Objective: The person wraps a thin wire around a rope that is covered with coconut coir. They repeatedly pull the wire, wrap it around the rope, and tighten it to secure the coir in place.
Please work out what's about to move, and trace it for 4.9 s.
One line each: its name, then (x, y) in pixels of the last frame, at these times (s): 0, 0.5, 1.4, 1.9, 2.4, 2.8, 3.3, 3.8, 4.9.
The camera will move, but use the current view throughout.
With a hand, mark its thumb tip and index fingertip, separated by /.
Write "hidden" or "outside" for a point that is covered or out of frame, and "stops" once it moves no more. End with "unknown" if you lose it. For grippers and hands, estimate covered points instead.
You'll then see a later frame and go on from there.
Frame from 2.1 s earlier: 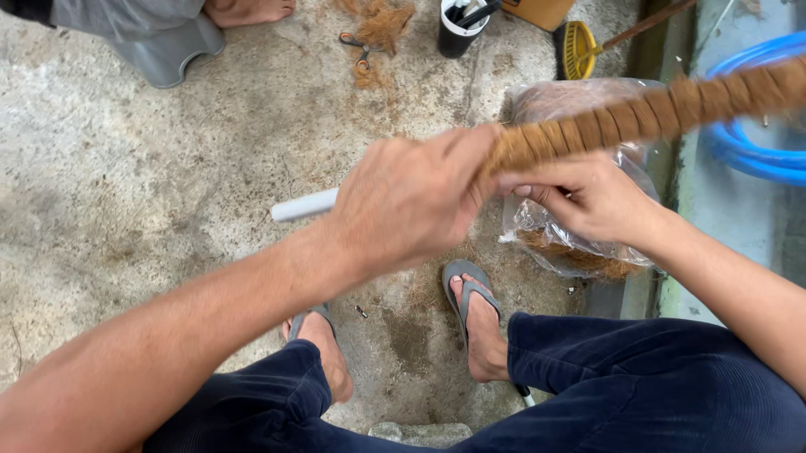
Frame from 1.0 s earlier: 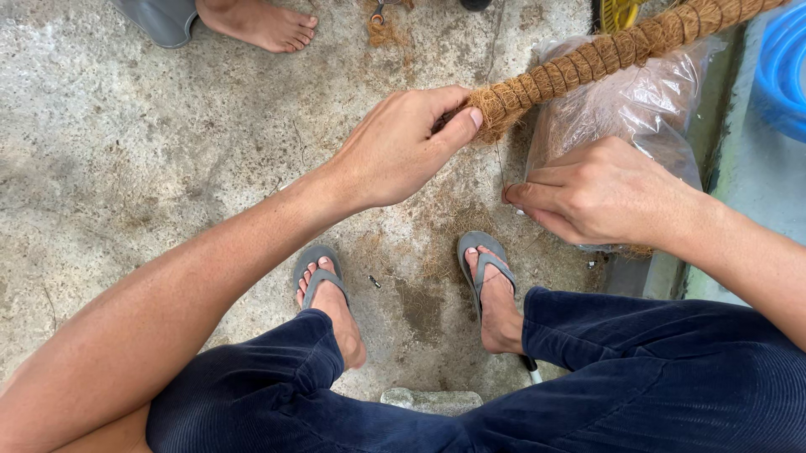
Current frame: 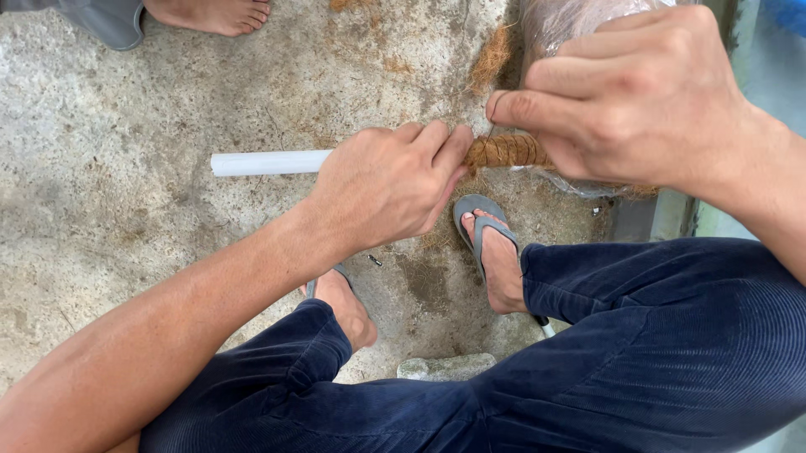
coir-wrapped white pipe: (506, 151) (525, 153) (431, 149) outside outside outside outside (575, 30) (601, 12)
thin dark wire: (491, 123) (482, 120) (493, 83) (500, 60) (530, 36) (509, 12) (471, 73) (518, 118) outside
left hand: (465, 174)/(457, 135) (451, 173)/(476, 118) (349, 153)/(361, 132) (412, 65)/(454, 27) (395, 48)/(429, 2) (427, 58)/(433, 29) (504, 136)/(447, 20) (485, 99)/(466, 65) (454, 81)/(441, 60)
right hand: (540, 110)/(512, 105) (501, 93)/(494, 88) (661, 15)/(664, 25) (523, 49)/(497, 83) outside (501, 34)/(493, 24) (530, 53)/(522, 18) (540, 92)/(523, 34) (534, 73)/(542, 7)

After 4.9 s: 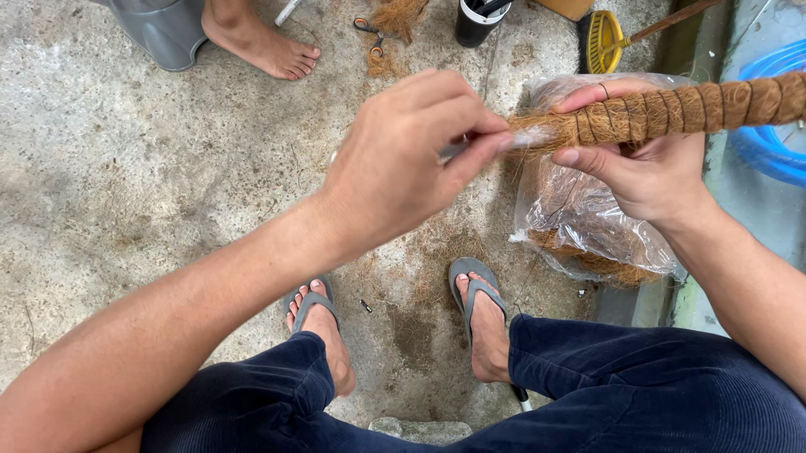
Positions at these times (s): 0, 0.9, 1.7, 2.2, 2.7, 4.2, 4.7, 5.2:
coir-wrapped white pipe: (617, 120) (607, 121) (603, 136) (610, 257) (593, 300) (469, 173) (502, 213) (501, 212)
thin dark wire: (602, 91) (496, 184) (574, 111) (598, 186) hidden (488, 169) (488, 183) (464, 181)
left hand: (507, 151)/(499, 133) (528, 154)/(523, 130) (541, 168)/(516, 185) (543, 269)/(527, 247) (547, 297)/(534, 273) (445, 177)/(446, 151) (462, 215)/(471, 181) (451, 209)/(475, 189)
right hand: (559, 155)/(571, 107) (545, 161)/(552, 115) (542, 173)/(547, 125) (712, 47)/(673, 70) outside/(633, 32) (521, 170)/(497, 157) (511, 163)/(495, 157) (476, 166)/(465, 158)

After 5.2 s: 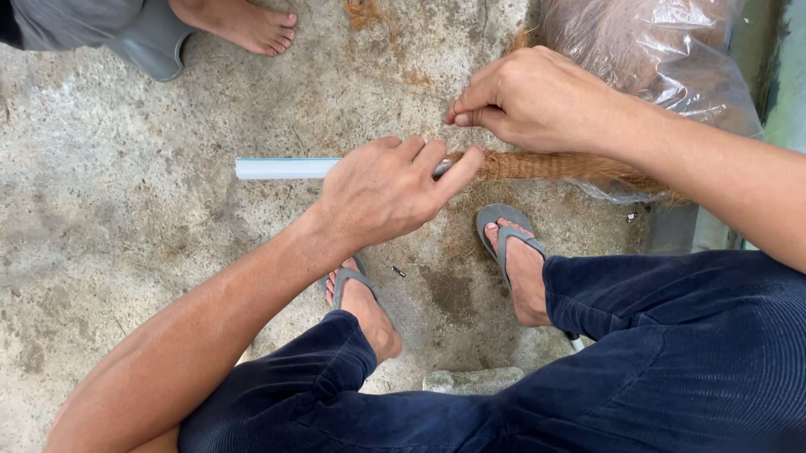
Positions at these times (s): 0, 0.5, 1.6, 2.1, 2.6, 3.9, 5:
coir-wrapped white pipe: (497, 166) (423, 142) (379, 57) (418, 55) (514, 179) (447, 101) (481, 167)
thin dark wire: (456, 136) hidden hidden (447, 73) (486, 116) (451, 124) (454, 136)
left hand: (441, 174)/(462, 146) (396, 152)/(394, 134) (356, 63)/(401, 87) (418, 99)/(398, 43) (445, 179)/(469, 151) (408, 124)/(406, 86) (411, 177)/(451, 143)
right hand: (466, 116)/(453, 109) outside/(613, 4) (436, 97)/(419, 89) (471, 79)/(452, 78) (501, 48)/(490, 57) (494, 130)/(483, 127) (461, 120)/(459, 114)

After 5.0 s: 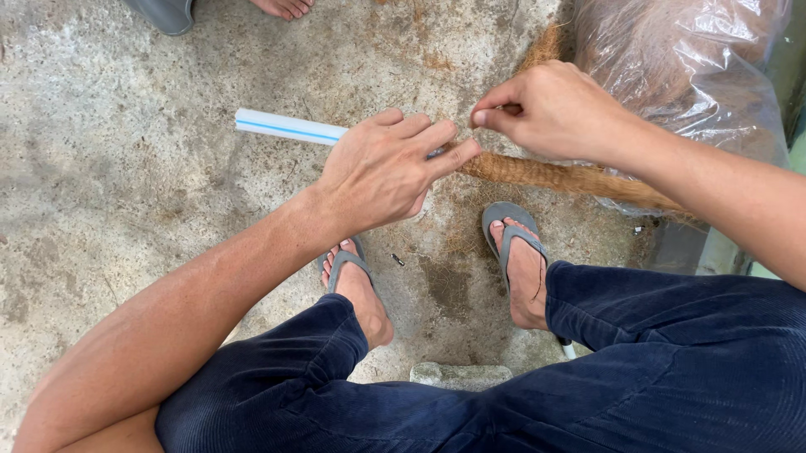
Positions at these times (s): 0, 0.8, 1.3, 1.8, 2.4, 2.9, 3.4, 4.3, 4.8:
coir-wrapped white pipe: (497, 167) (474, 91) (455, 66) (438, 140) (437, 174) (422, 187) (425, 198) (408, 183) (452, 169)
long tuft of coconut coir: (544, 45) (544, 45) (544, 45) (544, 45) hidden hidden hidden (496, 109) (477, 111)
left hand: (425, 171)/(470, 140) (382, 130)/(406, 105) (431, 109)/(448, 85) (432, 179)/(435, 167) (435, 192)/(435, 196) (429, 201)/(424, 209) (429, 212)/(416, 217) (420, 209)/(417, 217) (449, 122)/(438, 116)
right hand: (481, 117)/(480, 112) (593, 155)/(584, 165) (463, 93)/(451, 89) (444, 169)/(447, 165) (445, 196)/(449, 193) (521, 204)/(527, 207) (526, 224)/(530, 226) (503, 107)/(513, 107) (480, 148)/(494, 140)

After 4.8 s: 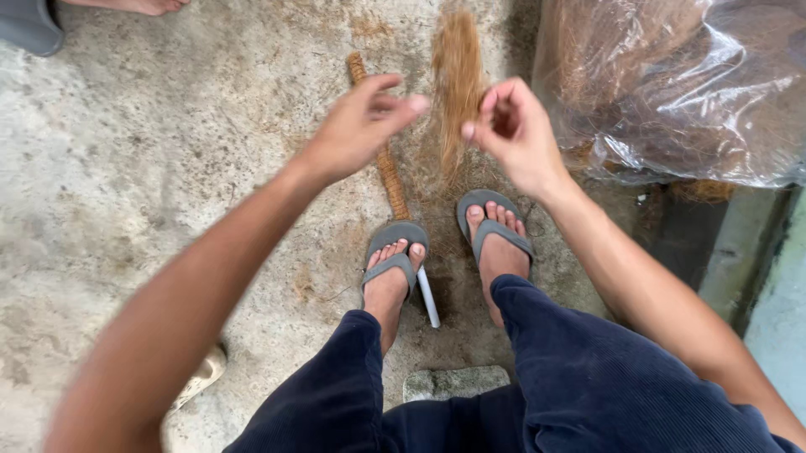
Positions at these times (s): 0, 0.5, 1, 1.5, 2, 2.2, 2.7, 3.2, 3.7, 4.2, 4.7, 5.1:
long tuft of coconut coir: (457, 82) (458, 160) (459, 143) (503, 110) (438, 77) stops
clear plastic bag of coir: (674, 86) (674, 86) (674, 86) (674, 86) (674, 86) (684, 101) (676, 72) (672, 61) (636, 57) (659, 56) (655, 65) (629, 73)
rounded clump of coconut coir: hidden hidden hidden hidden hidden hidden hidden hidden (655, 147) (647, 144) (632, 136) (552, 168)
left hand: (419, 110)/(404, 93) (434, 151)/(441, 142) (453, 143)/(458, 127) (425, 147)/(410, 130) (418, 121)/(377, 85) (469, 159)/(455, 136) (621, 172)/(598, 139) (628, 161)/(625, 130) (633, 111)/(606, 102) (628, 129)/(593, 115) (641, 146)/(607, 115) (522, 190)/(507, 183)
right hand: (469, 135)/(487, 118) (465, 146)/(469, 132) (483, 120)/(484, 130) (506, 103)/(509, 97) (562, 175)/(552, 172) (648, 138)/(642, 142) (607, 204)/(611, 202) (715, 158)/(784, 138) (623, 184)/(662, 161) (673, 159)/(729, 114) (603, 155)/(670, 97) (653, 106)/(690, 58)

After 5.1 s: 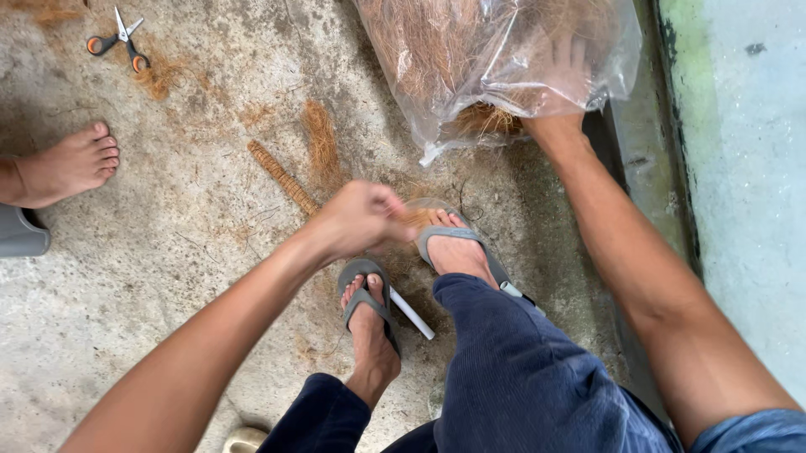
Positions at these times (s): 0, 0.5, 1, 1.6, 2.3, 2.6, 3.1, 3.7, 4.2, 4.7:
clear plastic bag of coir: (497, 65) (505, 79) (490, 67) (550, 1) (461, 125) stops
rounded clump of coconut coir: (413, 219) (411, 238) (506, 171) (351, 161) (77, 389) outside outside (23, 336) (85, 290) (64, 366)
left hand: (409, 236)/(400, 229) (399, 237)/(407, 228) (509, 156)/(502, 148) (346, 171)/(345, 164) (163, 256)/(123, 214) (95, 218)/(98, 171) (106, 198)/(69, 97) (148, 237)/(95, 150) (162, 338)/outside (170, 253)/(108, 190)
right hand: (535, 86)/(547, 31) (538, 157)/(560, 112) (520, 179)/(534, 155) (577, 123)/(598, 41) (185, 282)/(164, 250) (194, 154)/(183, 100) (172, 284)/(104, 223) (132, 179)/(115, 101) (167, 168)/(152, 119) (195, 243)/(131, 103)

